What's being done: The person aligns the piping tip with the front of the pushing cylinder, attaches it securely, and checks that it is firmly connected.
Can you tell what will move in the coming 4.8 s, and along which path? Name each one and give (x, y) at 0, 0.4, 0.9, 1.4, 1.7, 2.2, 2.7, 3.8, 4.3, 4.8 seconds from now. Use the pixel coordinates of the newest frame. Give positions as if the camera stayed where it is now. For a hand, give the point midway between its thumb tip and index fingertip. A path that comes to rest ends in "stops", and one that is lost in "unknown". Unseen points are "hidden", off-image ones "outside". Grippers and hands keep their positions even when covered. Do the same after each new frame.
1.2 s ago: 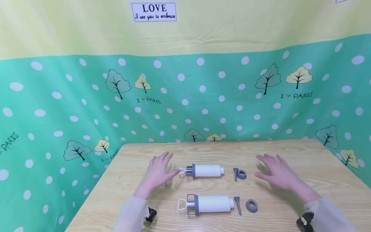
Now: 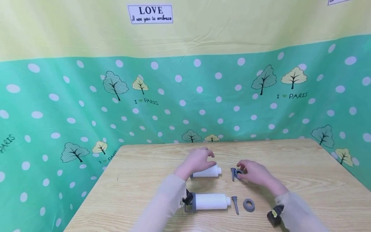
gray piping tip: (233, 173) (233, 173) (233, 173) (233, 176) (234, 174) (232, 164) (230, 161) (237, 166) stops
gray coupler ring: (239, 173) (239, 174) (239, 173) (238, 172) (237, 172) (238, 167) (234, 165) (232, 164) stops
left hand: (213, 161) (223, 165) (230, 171) (231, 172) (231, 169) (229, 162) (227, 158) (229, 164) (223, 163) (210, 169)
right hand: (236, 173) (236, 174) (236, 175) (235, 174) (236, 173) (237, 168) (233, 167) (230, 165) (232, 165) (230, 168)

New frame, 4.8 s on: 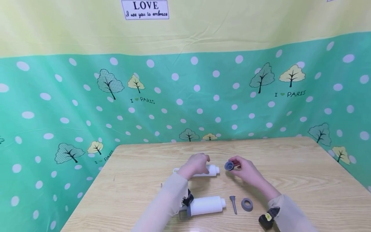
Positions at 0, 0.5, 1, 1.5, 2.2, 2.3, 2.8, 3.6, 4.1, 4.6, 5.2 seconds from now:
white piping cylinder with plunger: (202, 173) (199, 170) (199, 169) (199, 166) (199, 162) (199, 163) (197, 164) (196, 165) (197, 164) (195, 163) (192, 163)
gray piping tip: (237, 166) (234, 167) (233, 166) (232, 165) (229, 162) (229, 161) (230, 162) (229, 163) stops
gray coupler ring: (229, 166) (226, 166) (225, 165) (224, 164) (222, 161) (222, 161) (222, 161) (222, 163) (221, 163) stops
right hand: (228, 167) (225, 167) (225, 167) (223, 165) (220, 162) (221, 162) (220, 162) (219, 161) (219, 166) (221, 166) (217, 164)

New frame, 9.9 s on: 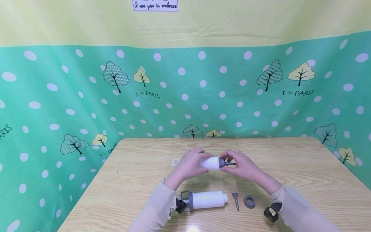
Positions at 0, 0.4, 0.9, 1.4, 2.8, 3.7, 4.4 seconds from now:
left hand: (209, 165) (209, 164) (208, 164) (207, 165) (206, 171) (223, 174) (237, 193)
right hand: (219, 165) (218, 165) (218, 163) (217, 164) (217, 171) (234, 170) (243, 191)

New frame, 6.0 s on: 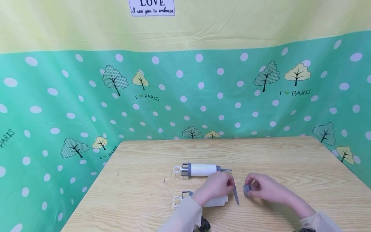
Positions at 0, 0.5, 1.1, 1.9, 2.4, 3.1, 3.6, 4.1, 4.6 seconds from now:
white piping cylinder with plunger: (211, 203) (211, 203) (211, 203) (211, 203) (211, 203) (211, 203) (207, 198) (205, 195) (202, 184)
gray piping tip: (236, 195) (231, 179) (229, 177) (233, 179) (233, 178) (231, 178) (231, 180) (230, 181) (235, 179)
gray coupler ring: (247, 189) (243, 187) (236, 181) (233, 178) (232, 178) (230, 178) (231, 180) (230, 180) (227, 180)
left hand: (233, 190) (226, 178) (225, 176) (228, 180) (229, 181) (219, 184) (215, 202) (213, 198) (209, 185)
right hand: (245, 192) (241, 188) (234, 183) (230, 182) (228, 181) (229, 180) (229, 182) (228, 183) (225, 181)

